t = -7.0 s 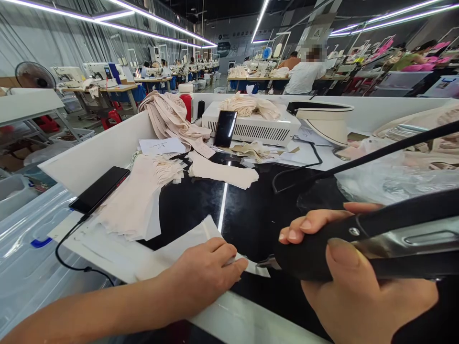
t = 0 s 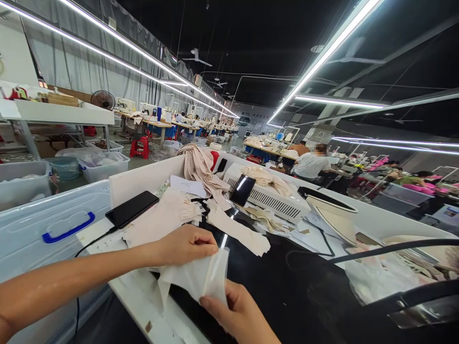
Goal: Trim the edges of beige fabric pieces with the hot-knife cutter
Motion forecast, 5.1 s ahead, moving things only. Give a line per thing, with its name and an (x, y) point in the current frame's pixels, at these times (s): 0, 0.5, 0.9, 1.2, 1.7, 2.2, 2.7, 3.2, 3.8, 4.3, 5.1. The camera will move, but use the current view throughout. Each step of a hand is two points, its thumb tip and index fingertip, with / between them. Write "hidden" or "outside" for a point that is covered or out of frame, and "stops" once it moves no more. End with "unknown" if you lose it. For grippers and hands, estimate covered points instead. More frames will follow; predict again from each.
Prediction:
black hot-knife cutter: (420, 313) (420, 313) (420, 313) (420, 313) (371, 305) (339, 299) (301, 296) (301, 301) (293, 299) (299, 304) (299, 298)
beige fabric piece: (197, 277) (214, 281) (211, 280) (208, 279) (204, 277) stops
left hand: (217, 250)/(208, 257) (223, 325)/(213, 303) (218, 317)/(215, 302) (214, 320)/(211, 305) (219, 343)/(214, 318) (225, 323)/(215, 325) (228, 323)/(222, 328) (232, 321)/(224, 322) (216, 311)/(220, 332) (217, 316)/(219, 330) (215, 317)/(220, 328)
right hand: (196, 290)/(207, 311) (244, 269)/(225, 261) (254, 277)/(225, 260) (264, 286)/(234, 266) unknown

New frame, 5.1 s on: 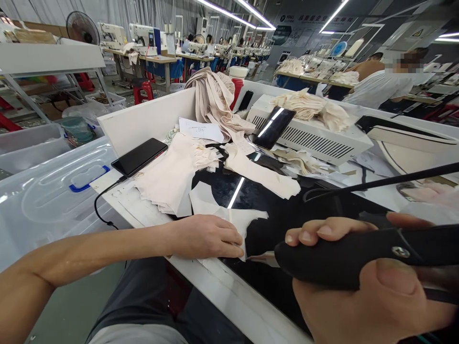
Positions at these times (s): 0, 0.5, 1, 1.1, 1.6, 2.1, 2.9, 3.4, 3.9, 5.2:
black hot-knife cutter: (402, 260) (397, 261) (389, 256) (388, 257) (386, 257) (401, 254) outside outside outside outside
beige fabric piece: (222, 214) (223, 214) (222, 213) (222, 213) (222, 214) (222, 218) (209, 227) stops
left hand: (235, 247)/(239, 254) (237, 249)/(239, 256) (232, 249)/(237, 259) (232, 249)/(237, 259) (224, 243)/(234, 255) (224, 249)/(232, 257) (257, 259)/(261, 254) (249, 256)/(258, 255) (252, 255)/(258, 255) (253, 258)/(257, 253)
right hand: (339, 232)/(379, 216) (340, 230)/(380, 217) (331, 231)/(369, 215) (328, 229)/(365, 214) (325, 232)/(362, 216) (347, 222)/(384, 208) (396, 213)/(431, 218) (394, 224)/(413, 217) (397, 227)/(411, 219) (393, 223)/(417, 219)

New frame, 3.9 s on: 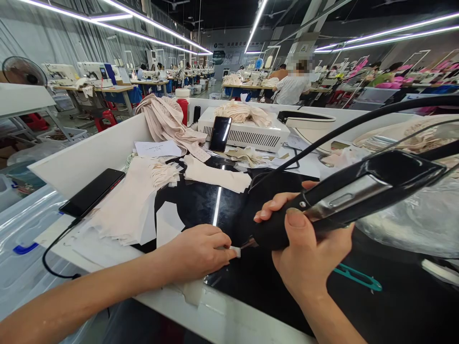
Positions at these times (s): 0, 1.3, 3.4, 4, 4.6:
black hot-knife cutter: (339, 201) (341, 199) hidden (334, 202) (326, 200)
left hand: (228, 256)/(234, 254) (230, 258)/(234, 252) (216, 250)/(220, 258) stops

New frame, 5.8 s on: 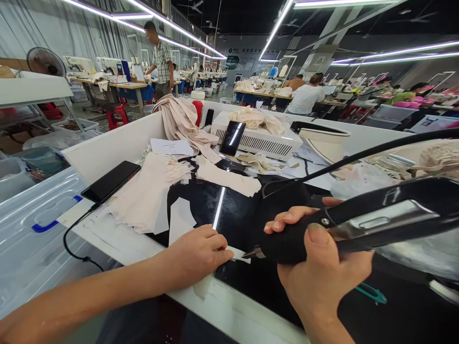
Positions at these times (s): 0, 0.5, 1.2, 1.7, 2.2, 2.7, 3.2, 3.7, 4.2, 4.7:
black hot-knife cutter: (362, 222) (356, 221) (362, 242) (353, 249) (327, 219) (317, 204) (318, 205) (319, 208) (325, 205) (318, 206)
beige fabric piece: (192, 239) (192, 239) (198, 237) (202, 239) (203, 239) (202, 236) (199, 233) stops
left hand: (215, 249)/(223, 257) (215, 250)/(226, 255) (196, 257)/(211, 265) (235, 299)/(224, 261) (236, 300)/(228, 260) (229, 298)/(226, 263) (221, 299)/(225, 262) stops
right hand: (293, 209)/(321, 202) (292, 210)/(319, 204) (289, 221)/(328, 220) (289, 228)/(327, 218) (273, 207)/(304, 197) (263, 198)/(282, 199) (265, 201)/(284, 197) (268, 201)/(286, 196) (268, 198)/(289, 194) (261, 200)/(280, 201)

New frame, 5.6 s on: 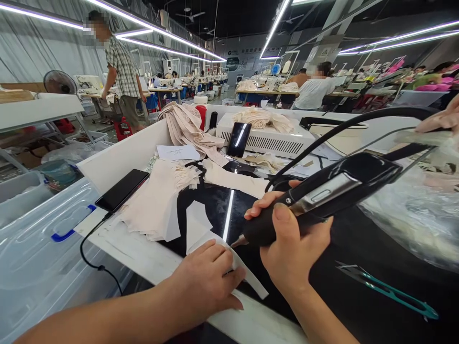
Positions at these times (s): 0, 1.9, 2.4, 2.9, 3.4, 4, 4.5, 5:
black hot-knife cutter: (319, 196) hidden (350, 231) (341, 230) (340, 231) (335, 232) (329, 234) (326, 234)
beige fabric piece: (212, 240) (219, 233) (214, 234) (211, 230) (206, 235) (208, 230) stops
left hand: (243, 310)/(238, 270) (228, 249)/(216, 240) (217, 243)/(210, 238) (215, 241)/(205, 239) (232, 274)/(227, 279) (229, 268)/(225, 265) (226, 270)/(231, 264) (224, 268)/(231, 265)

